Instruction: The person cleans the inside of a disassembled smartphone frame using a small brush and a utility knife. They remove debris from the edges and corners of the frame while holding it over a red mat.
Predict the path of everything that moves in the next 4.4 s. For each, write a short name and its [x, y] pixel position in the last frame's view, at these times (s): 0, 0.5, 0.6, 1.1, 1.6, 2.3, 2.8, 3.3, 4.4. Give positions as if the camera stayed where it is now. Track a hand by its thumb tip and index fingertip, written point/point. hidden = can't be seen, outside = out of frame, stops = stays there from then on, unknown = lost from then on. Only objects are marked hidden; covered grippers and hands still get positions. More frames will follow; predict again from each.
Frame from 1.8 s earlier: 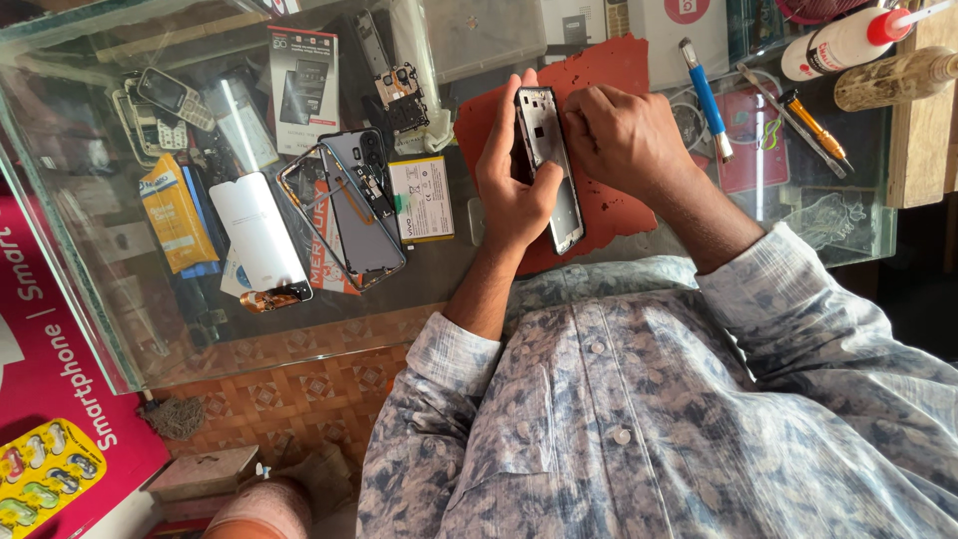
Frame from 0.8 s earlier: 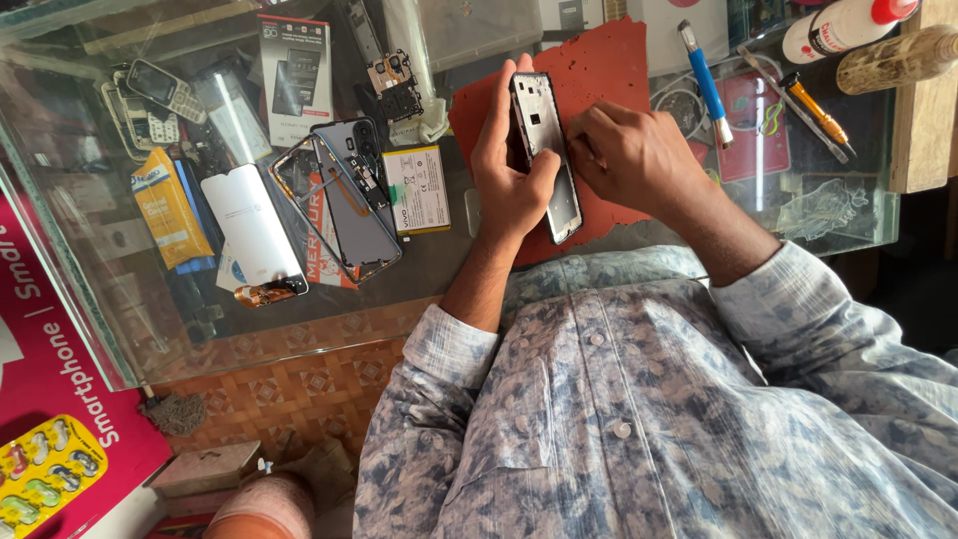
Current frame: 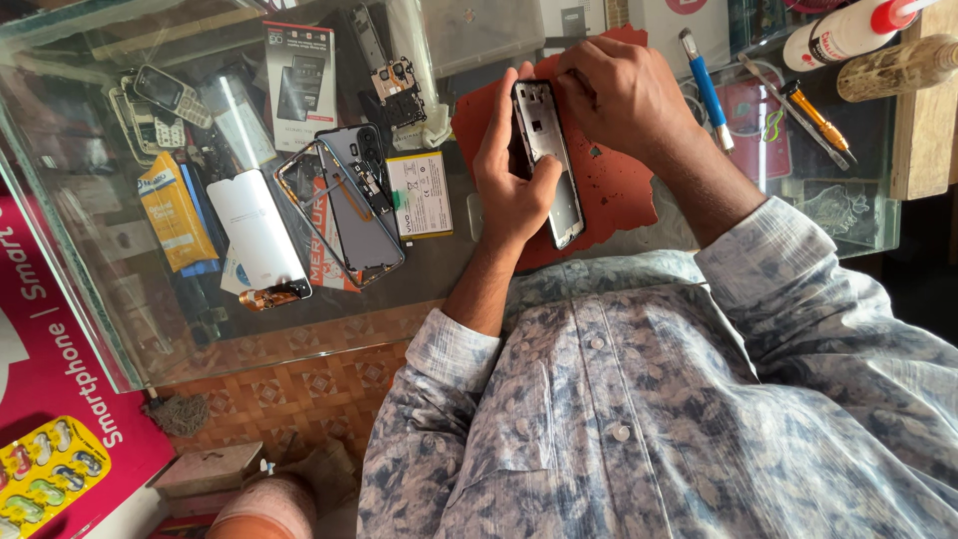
right hand: [561, 77]/[563, 72] [565, 104]/[576, 98] [568, 116]/[577, 109] [562, 76]/[571, 72] [565, 104]/[577, 96] [587, 192]/[595, 184] [606, 239]/[605, 231] [581, 180]/[588, 168] [563, 90]/[573, 87]

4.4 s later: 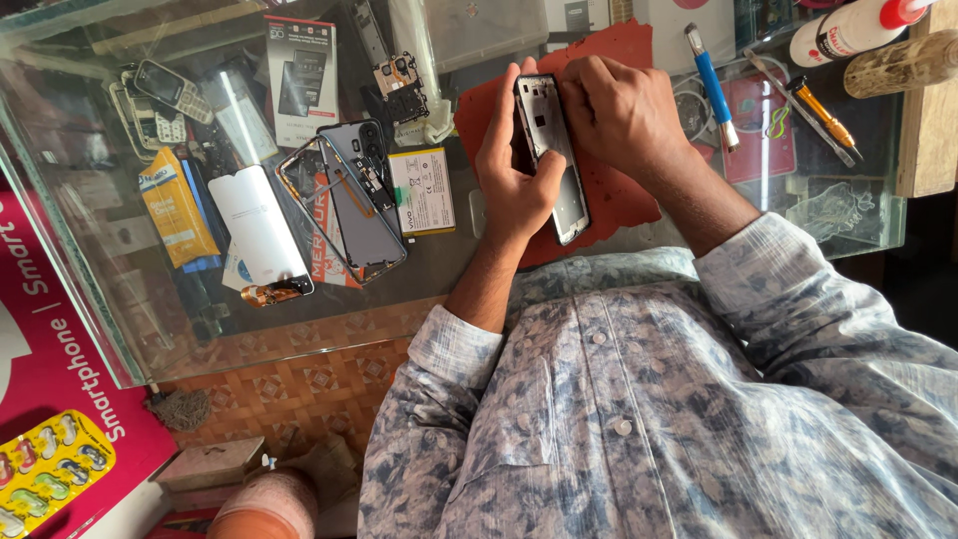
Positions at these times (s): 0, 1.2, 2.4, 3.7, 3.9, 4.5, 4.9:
right hand: [567, 83]/[578, 81] [574, 86]/[584, 79] [577, 84]/[585, 83] [571, 90]/[581, 82] [576, 120]/[587, 111] [599, 214]/[610, 208] [607, 236]/[609, 228]

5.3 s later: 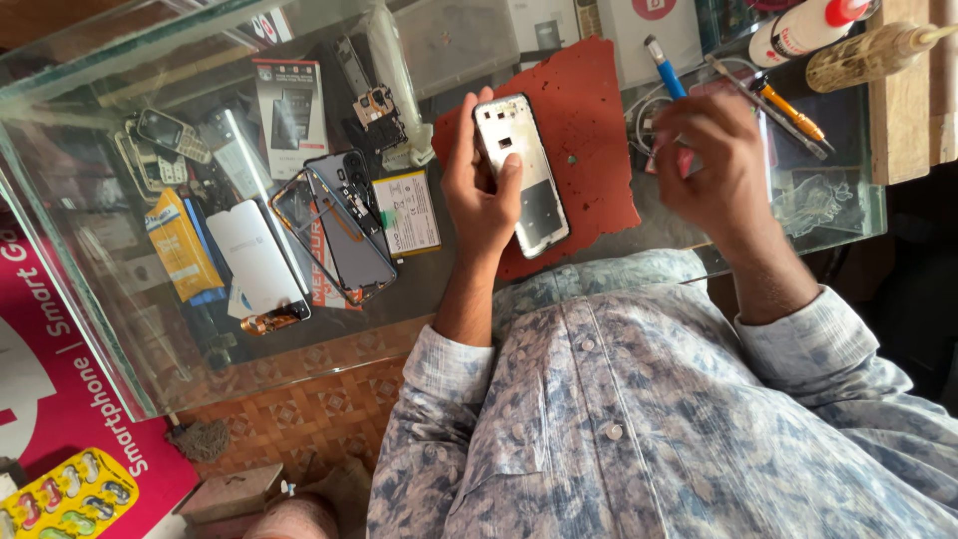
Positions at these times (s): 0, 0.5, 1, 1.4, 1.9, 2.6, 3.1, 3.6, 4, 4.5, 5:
small blue-handled brush: [675, 91] [619, 113] [574, 140] [572, 139] [572, 134] [571, 132] [570, 133] [586, 159] [600, 185] [598, 200] [614, 246]
right hand: [668, 141]/[665, 136] [611, 121]/[617, 105] [563, 144]/[555, 121] [567, 152]/[553, 121] [561, 140]/[545, 105] [556, 144]/[540, 126] [555, 140]/[546, 128] [575, 163]/[553, 144] [594, 203]/[573, 179] [599, 219]/[579, 197] [603, 241]/[587, 228]

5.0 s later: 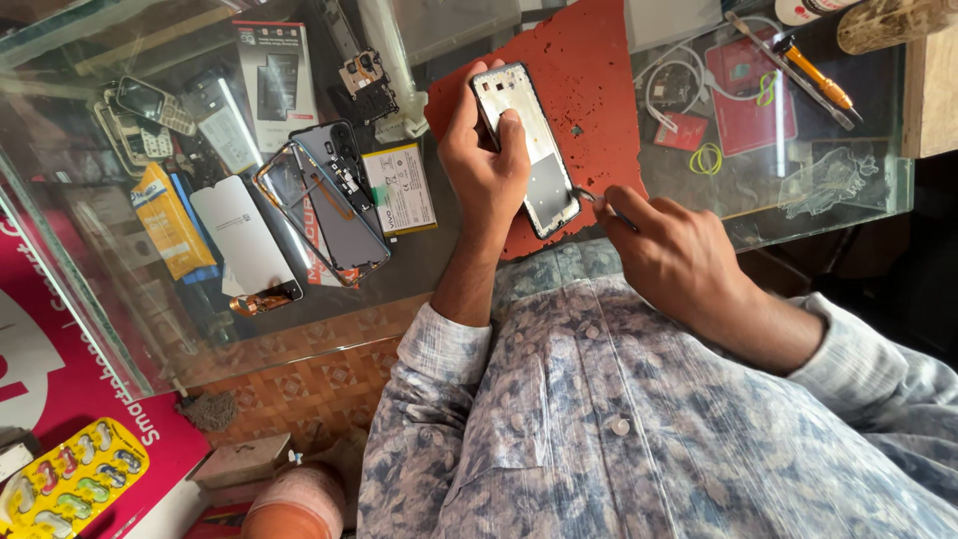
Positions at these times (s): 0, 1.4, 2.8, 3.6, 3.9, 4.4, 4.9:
disassembled smartphone frame: [525, 150] [498, 149] [516, 180] [514, 188] [514, 187] [513, 178] [490, 142]
small blue-handled brush: [626, 222] [617, 171] [626, 202] [623, 194] [622, 189] [624, 204] [613, 172]
left hand: [506, 114]/[478, 62] [491, 136]/[439, 124] [507, 168]/[460, 178] [505, 173]/[459, 185] [503, 171]/[460, 185] [501, 166]/[452, 175] [473, 122]/[419, 108]
right hand: [614, 217]/[596, 203] [626, 185]/[605, 138] [621, 218]/[586, 168] [617, 222]/[587, 164] [613, 216]/[587, 155] [618, 219]/[588, 165] [615, 198]/[578, 139]

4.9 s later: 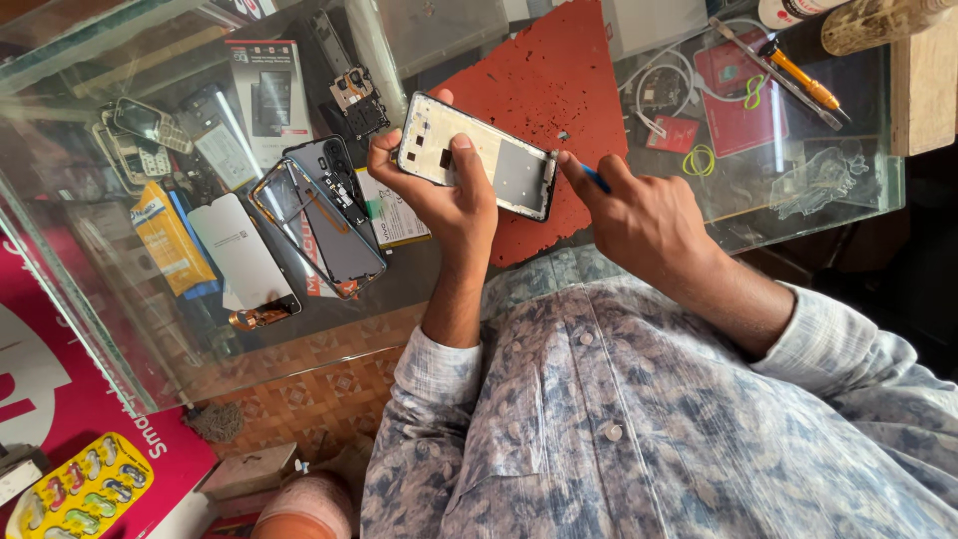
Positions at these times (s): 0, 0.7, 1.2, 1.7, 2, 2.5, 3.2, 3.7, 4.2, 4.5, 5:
disassembled smartphone frame: [477, 157] [502, 170] stops
small blue-handled brush: [600, 183] [598, 160] [519, 126] [527, 111] [518, 116] [499, 126] [544, 115] [539, 120] [537, 118] [584, 164] [587, 190]
left hand: [460, 139]/[406, 126] [490, 137]/[460, 90] [487, 132]/[461, 89] [485, 130]/[458, 88] [491, 132]/[458, 91] [487, 131]/[460, 87] [490, 127]/[460, 89] [486, 132]/[457, 89] stops
right hand: [603, 207]/[565, 152] [603, 180]/[560, 128] [510, 142]/[460, 115] [528, 132]/[474, 86] [510, 131]/[464, 89] [506, 138]/[448, 118] [538, 128]/[497, 93] [533, 130]/[493, 97] [528, 129]/[492, 89] [582, 175]/[540, 150] [599, 212]/[548, 166]

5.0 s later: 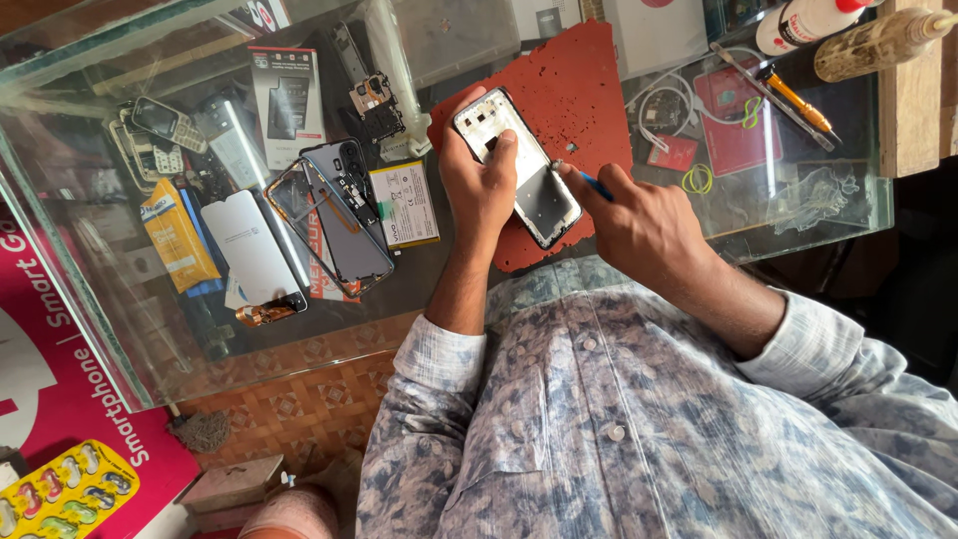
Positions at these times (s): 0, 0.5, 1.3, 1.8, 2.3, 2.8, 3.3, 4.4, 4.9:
small blue-handled brush: [600, 190] [567, 136] [564, 144] [597, 186] [713, 147] [728, 112] [720, 116] [713, 134] [713, 134]
left hand: [506, 137]/[481, 94] [506, 132]/[480, 93] [504, 133]/[480, 93] [504, 134]/[478, 94] [504, 137]/[476, 93] [515, 136]/[504, 93] [504, 139]/[486, 88] [505, 139]/[478, 85] [504, 140]/[477, 86]
right hand: [610, 212]/[565, 166] [565, 159]/[529, 106] [566, 166]/[533, 121] [609, 205]/[561, 170] [695, 170]/[683, 107] [671, 146]/[681, 144] [650, 149]/[672, 144] [529, 102]/[539, 91] [532, 108]/[537, 96]

